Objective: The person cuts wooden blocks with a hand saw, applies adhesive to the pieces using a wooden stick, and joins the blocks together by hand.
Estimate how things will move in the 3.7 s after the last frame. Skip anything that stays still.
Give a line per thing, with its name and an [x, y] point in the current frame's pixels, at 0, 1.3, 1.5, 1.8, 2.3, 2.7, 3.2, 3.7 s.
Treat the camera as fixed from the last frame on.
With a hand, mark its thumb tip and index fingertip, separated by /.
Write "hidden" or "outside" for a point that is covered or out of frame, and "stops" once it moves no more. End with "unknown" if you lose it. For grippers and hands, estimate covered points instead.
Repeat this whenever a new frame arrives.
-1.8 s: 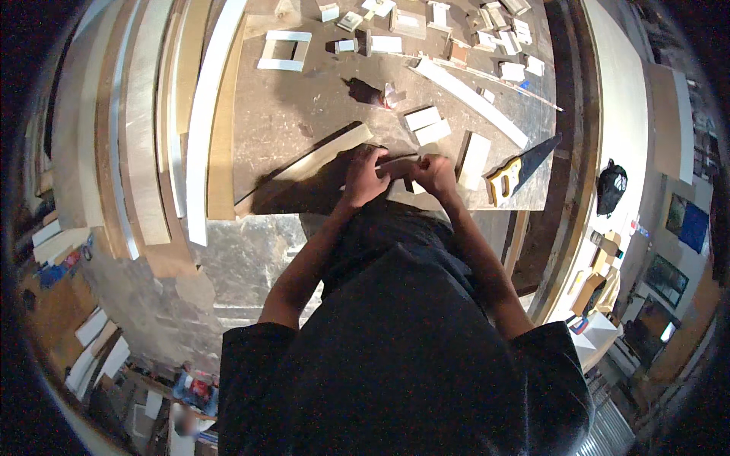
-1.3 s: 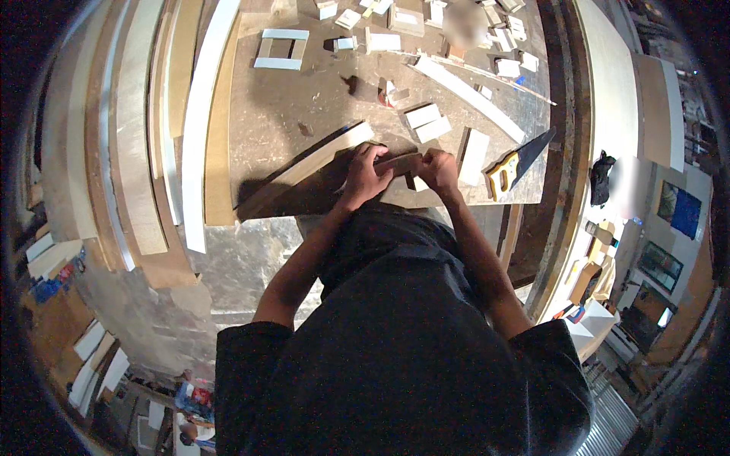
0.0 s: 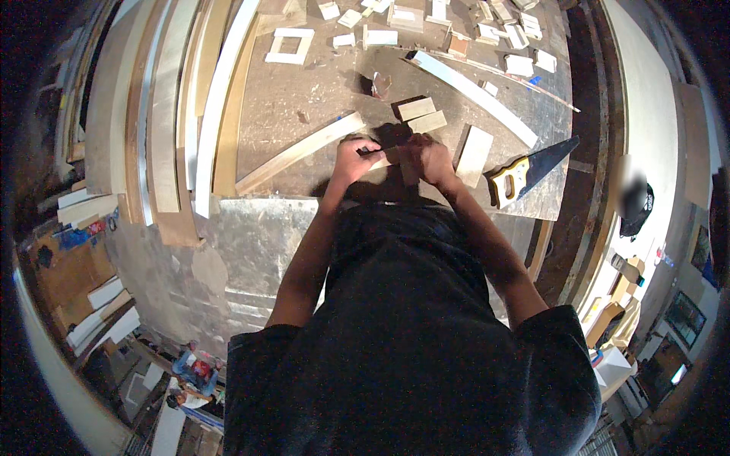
thin wooden stick: hidden hidden hidden hidden [462, 155] [448, 161] [422, 127] [420, 145]
right hand: [410, 157]/[400, 148] [411, 164]/[406, 158] [411, 167]/[407, 161] [408, 162]/[404, 155] [454, 150]/[453, 144] [437, 162]/[438, 155] [424, 141]/[421, 135] [424, 159]/[419, 147]

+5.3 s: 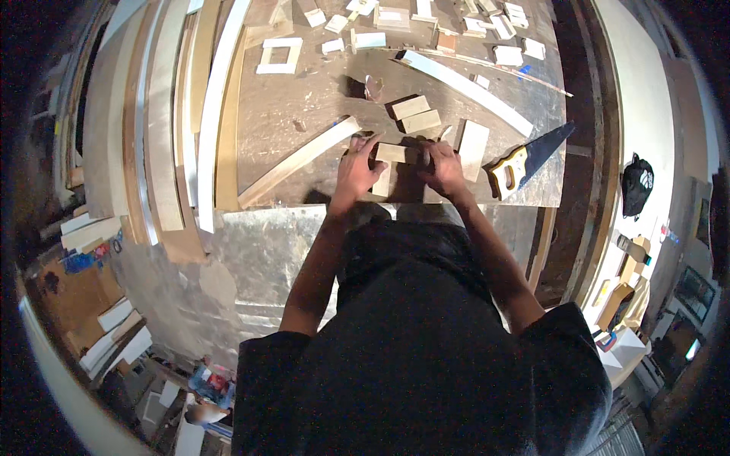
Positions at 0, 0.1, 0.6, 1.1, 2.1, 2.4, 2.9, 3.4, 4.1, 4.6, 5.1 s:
small wooden block: [421, 121] [421, 121] [422, 121] [428, 160] [424, 165] [438, 136] stops
small wooden block: [411, 107] [411, 107] [411, 107] [411, 107] [411, 107] [411, 107] [419, 112] [428, 158] [416, 196] [415, 197] [404, 197]
left hand: [384, 163]/[379, 140] [383, 165]/[380, 139] [381, 165]/[375, 142] [382, 165]/[375, 143] [382, 165]/[375, 143] [381, 165]/[373, 143] [382, 165]/[375, 142] [381, 164]/[375, 142] [376, 168]/[362, 152] [385, 196]/[372, 172] [389, 195]/[376, 170]
right hand: [422, 172]/[424, 141] [419, 166]/[419, 140] [432, 136]/[432, 111] [423, 171]/[444, 151] [424, 181]/[429, 144] [436, 151]/[450, 114] [423, 125]/[420, 106] [436, 168]/[437, 150] [424, 200]/[419, 185] [430, 202]/[425, 183] [416, 200]/[417, 182]

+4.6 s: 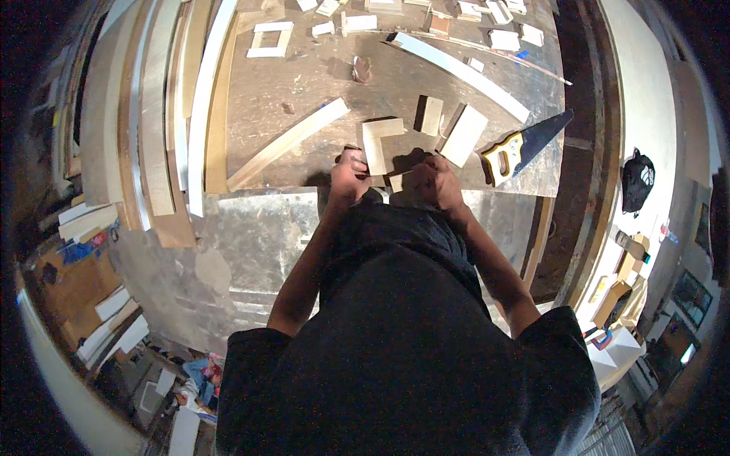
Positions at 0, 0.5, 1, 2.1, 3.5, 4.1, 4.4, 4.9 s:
small wooden block: [390, 127] [390, 127] [390, 127] [390, 127] [396, 123] [398, 123] [389, 122] [373, 120]
small wooden block: [405, 180] [394, 180] [396, 176] [396, 175] [396, 175] [398, 173] [399, 170] [416, 157]
left hand: [375, 180]/[362, 155] [379, 179]/[366, 153] [380, 171]/[366, 154] [383, 172]/[368, 155] [373, 144]/[360, 119] [376, 148]/[370, 116] stops
right hand: [421, 186]/[416, 167] [407, 185]/[408, 166] [412, 181]/[414, 161] [413, 179]/[415, 158] [416, 181]/[413, 158] [409, 188]/[422, 157] [400, 186]/[415, 155] [417, 175]/[432, 142]

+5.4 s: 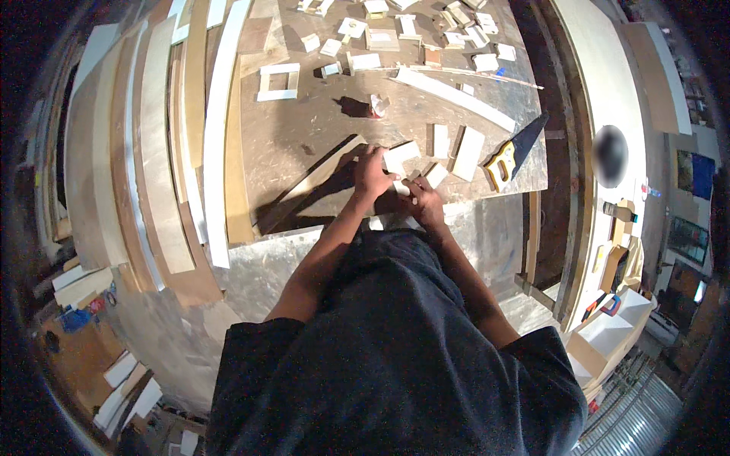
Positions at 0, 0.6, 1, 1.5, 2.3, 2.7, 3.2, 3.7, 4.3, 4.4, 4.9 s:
longer wooden block: [397, 176] [396, 174] [395, 174] [395, 174] [392, 174] [385, 162] stops
small wooden block: [435, 176] [435, 176] [432, 174] [430, 169] [418, 165] [415, 178] stops
thin wooden stick: [415, 182] [410, 180] [449, 161] [444, 150] hidden hidden hidden hidden [430, 156] [425, 157] hidden
left hand: [398, 175]/[387, 150] [397, 174]/[387, 151] [396, 176]/[386, 150] [396, 175]/[385, 150] [394, 176]/[383, 151] [394, 173]/[376, 148] [396, 178]/[376, 161] [388, 168]/[381, 146] [378, 168]/[371, 155] [377, 170]/[372, 162] [380, 171]/[374, 160]
right hand: [401, 199]/[405, 181] [403, 197]/[406, 181] [431, 171]/[450, 160] [424, 174]/[441, 161] [417, 172]/[427, 156] [415, 164]/[412, 146] [405, 157]/[398, 139] [402, 147]/[394, 133] [429, 160]/[431, 154] [429, 170]/[433, 163] [411, 179]/[421, 176]

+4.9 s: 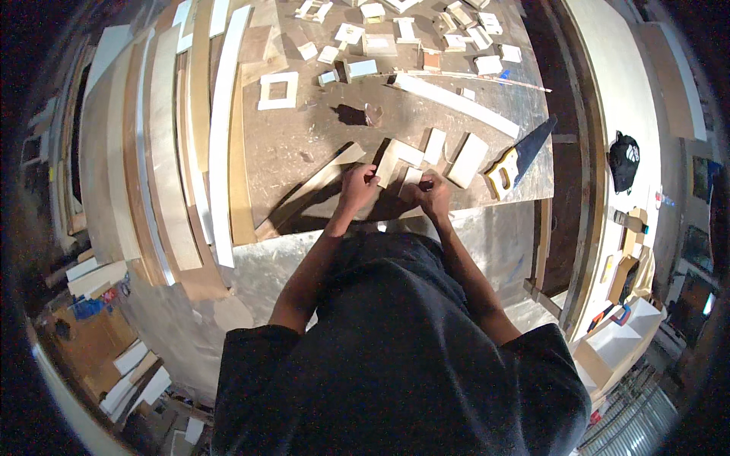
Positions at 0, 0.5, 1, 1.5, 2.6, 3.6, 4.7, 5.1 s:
longer wooden block: [387, 165] [388, 165] [394, 161] [390, 165] [383, 164] [384, 163] [375, 165] [373, 158]
small wooden block: [409, 154] [409, 154] [410, 155] [410, 155] [405, 153] [406, 151] [385, 134] [385, 134]
small wooden block: [411, 184] [409, 178] [409, 180] [412, 184] [426, 179] hidden [411, 151] [409, 151]
left hand: [380, 178]/[374, 167] [380, 176]/[375, 167] [397, 174]/[408, 137] [389, 160]/[387, 137] [389, 179]/[374, 158] [388, 175]/[375, 168] [373, 168]/[369, 163] [378, 162]/[369, 161]
right hand: [411, 186]/[421, 183] [402, 186]/[422, 173] [399, 194]/[422, 169] [402, 197]/[426, 173] [416, 184]/[435, 164] [417, 164]/[423, 140] [413, 161]/[423, 150] [411, 160]/[417, 164]

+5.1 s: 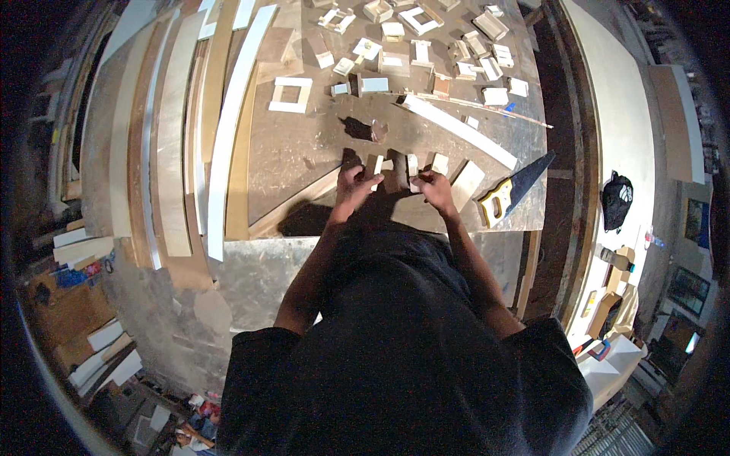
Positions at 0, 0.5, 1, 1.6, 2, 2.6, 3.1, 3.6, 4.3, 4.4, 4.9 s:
longer wooden block: [376, 172] [374, 178] [361, 166] [381, 179] [395, 188] [411, 190] [411, 201] [446, 195] [535, 195] [535, 196] [541, 198]
small wooden block: [412, 171] [407, 166] [407, 158] [425, 145] [428, 151] stops
hand saw with yellow handle: [514, 190] [514, 190] [514, 190] [514, 190] [514, 190] [520, 188] [521, 189] [549, 202] [561, 195] [557, 193] [548, 188]
left hand: [380, 176]/[372, 174] [372, 176]/[364, 180] [356, 167]/[352, 165] [375, 177]/[374, 171] [395, 182]/[393, 182] [407, 187]/[402, 190] [407, 195]/[405, 197] [442, 192]/[438, 190] [535, 192]/[532, 188] [533, 194]/[531, 188] [543, 192]/[541, 187]
right hand: [412, 180]/[417, 184] [404, 181]/[421, 170] [399, 172]/[411, 171] [420, 155]/[433, 153] [407, 184]/[408, 186] [484, 207]/[494, 203] [483, 209]/[493, 207] [537, 222]/[539, 223] [558, 206]/[556, 211] [552, 197]/[550, 202] [540, 195]/[536, 199]

